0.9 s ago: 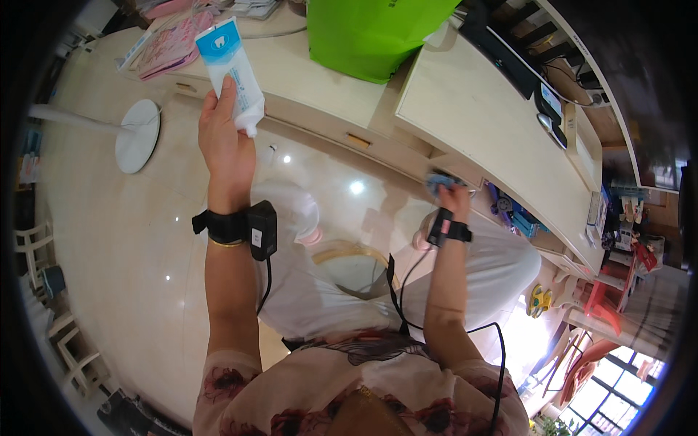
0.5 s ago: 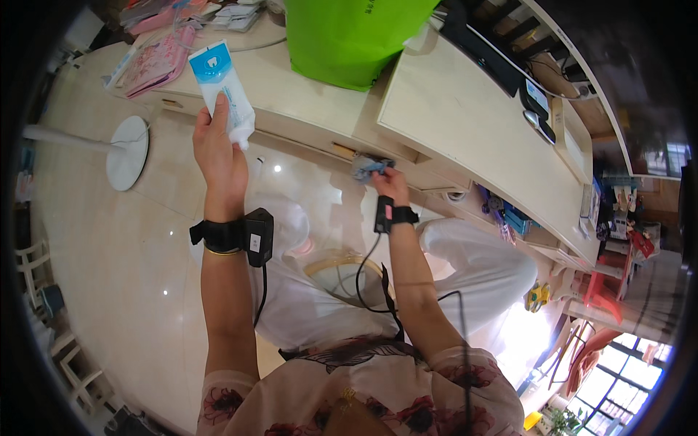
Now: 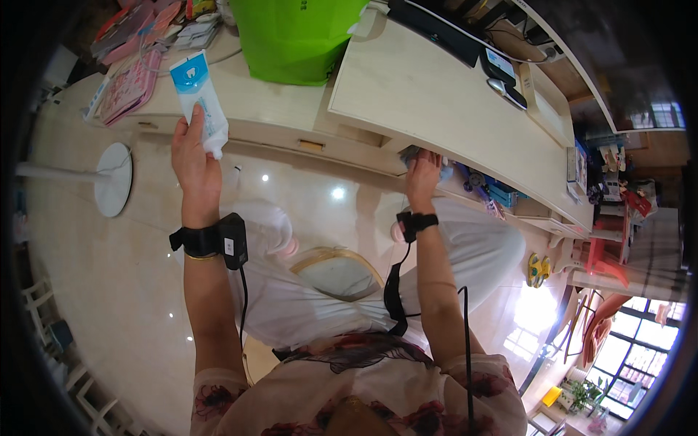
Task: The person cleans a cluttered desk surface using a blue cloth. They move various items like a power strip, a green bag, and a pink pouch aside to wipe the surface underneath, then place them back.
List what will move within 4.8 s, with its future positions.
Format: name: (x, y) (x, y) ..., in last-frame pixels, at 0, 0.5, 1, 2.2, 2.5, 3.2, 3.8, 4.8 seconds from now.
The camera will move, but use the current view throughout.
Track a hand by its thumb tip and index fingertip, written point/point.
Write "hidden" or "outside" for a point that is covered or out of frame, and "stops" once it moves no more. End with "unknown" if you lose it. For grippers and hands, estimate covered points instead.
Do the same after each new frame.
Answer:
white and blue toothpaste tube: (201, 102) (200, 99) (187, 109) (173, 118) (172, 115) (134, 142) (162, 126) (196, 109)
blue cleaning cloth: (423, 162) (420, 165) (345, 126) (301, 107) (289, 107) (195, 99) (322, 125) (321, 154)
left hand: (195, 108)/(201, 109) (197, 101)/(201, 103) (183, 114)/(188, 111) (167, 122)/(174, 117) (166, 121)/(175, 116) (129, 151)/(140, 146) (159, 133)/(168, 129) (191, 118)/(199, 116)
right hand: (412, 154)/(419, 142) (407, 169)/(408, 160) (346, 150)/(348, 147) (301, 122)/(298, 104) (291, 122)/(283, 107) (197, 111)/(187, 99) (348, 143)/(338, 119) (331, 152)/(341, 150)

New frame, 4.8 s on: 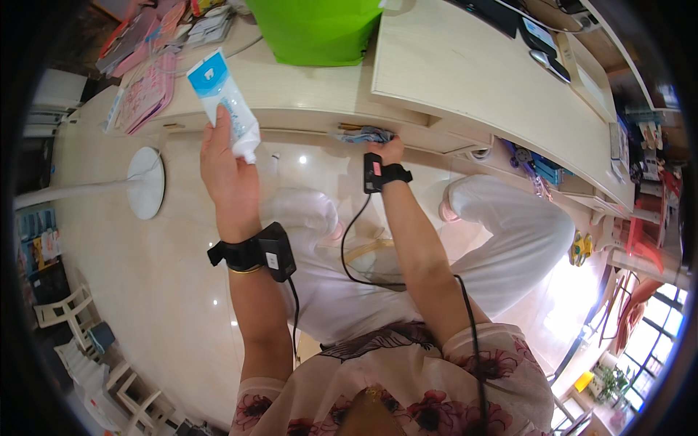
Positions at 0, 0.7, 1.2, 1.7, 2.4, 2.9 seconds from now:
white and blue toothpaste tube: (225, 104) (237, 98) (178, 131) (162, 155) (153, 184) (176, 198)
blue cleaning cloth: (365, 135) (427, 156) (427, 152) (392, 140) (313, 136) (401, 146)
left hand: (221, 114)/(229, 110) (229, 107)/(242, 107) (167, 146)/(185, 135) (154, 173)/(171, 159) (146, 202)/(161, 189) (173, 212)/(182, 203)
right hand: (376, 133)/(386, 130) (437, 159)/(445, 159) (424, 146)/(438, 141) (386, 142)/(395, 140) (312, 143)/(321, 137) (407, 153)/(415, 148)

